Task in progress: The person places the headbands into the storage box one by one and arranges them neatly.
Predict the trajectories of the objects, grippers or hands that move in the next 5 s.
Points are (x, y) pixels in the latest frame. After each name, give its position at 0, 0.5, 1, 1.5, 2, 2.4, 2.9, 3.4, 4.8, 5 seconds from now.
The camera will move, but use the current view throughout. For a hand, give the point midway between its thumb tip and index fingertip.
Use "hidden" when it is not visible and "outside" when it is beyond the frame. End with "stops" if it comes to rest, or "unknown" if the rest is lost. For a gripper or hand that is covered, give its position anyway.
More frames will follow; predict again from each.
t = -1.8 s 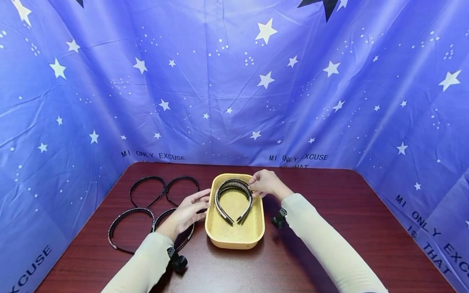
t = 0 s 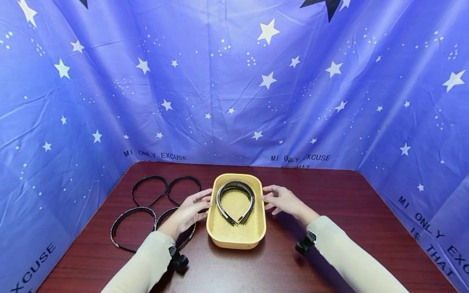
left hand: (214, 198) (214, 198) (215, 197) (214, 197) (203, 195) (193, 193) (176, 200) (172, 210) (172, 207) (172, 205)

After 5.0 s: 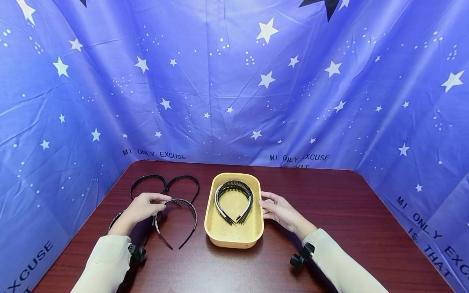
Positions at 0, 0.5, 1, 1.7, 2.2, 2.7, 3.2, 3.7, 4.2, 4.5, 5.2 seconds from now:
thin patterned toothed headband: (176, 221) (177, 217) (181, 203) (202, 195) (216, 197) (230, 205) (236, 214) (236, 216) stops
left hand: (170, 204) (170, 197) (170, 186) (190, 178) (206, 180) (220, 187) (229, 197) (230, 200) (230, 201) (229, 202) (219, 198)

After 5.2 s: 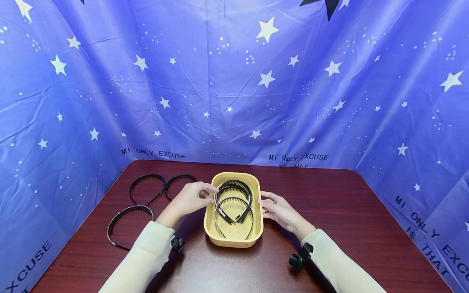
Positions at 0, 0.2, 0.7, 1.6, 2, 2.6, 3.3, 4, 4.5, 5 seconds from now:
dark patterned toothed headband: (130, 226) (130, 226) (130, 226) (130, 226) (130, 226) (131, 227) (135, 223) (142, 211) (157, 203) (170, 200)
left hand: (218, 197) (212, 197) (191, 197) (143, 199) (132, 205) (122, 215) (127, 210) (133, 204) (148, 191) (161, 186)

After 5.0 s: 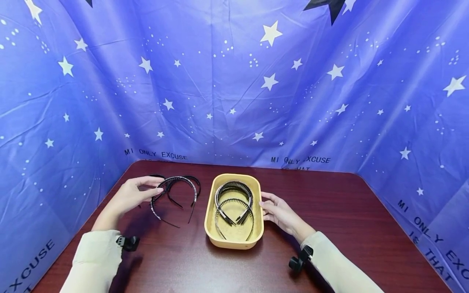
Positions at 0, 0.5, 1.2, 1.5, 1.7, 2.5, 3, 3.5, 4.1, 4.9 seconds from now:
dark patterned toothed headband: (174, 200) (193, 199) (215, 201) (224, 204) (228, 206) (234, 214) stops
left hand: (164, 186) (185, 184) (208, 183) (217, 183) (222, 186) (229, 193) (230, 197) (230, 199) (230, 200) (228, 195)

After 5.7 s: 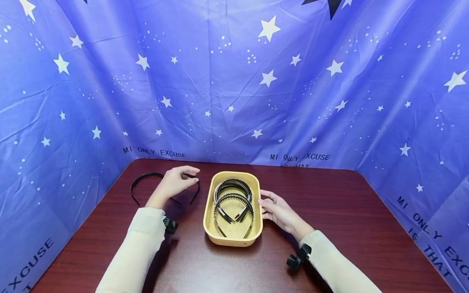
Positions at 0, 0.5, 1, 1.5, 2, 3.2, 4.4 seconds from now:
left hand: (200, 177) (182, 180) (175, 182) (174, 181) (174, 185) (176, 185) (180, 179)

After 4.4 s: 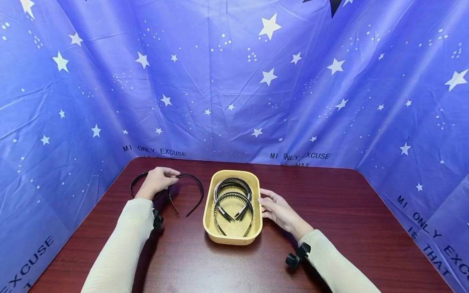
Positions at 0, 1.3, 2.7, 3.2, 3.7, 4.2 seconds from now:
thin black headband: (185, 194) (185, 192) (187, 175) (197, 172) (212, 179) (224, 190)
left hand: (180, 177) (181, 173) (180, 159) (188, 157) (203, 161) (215, 171)

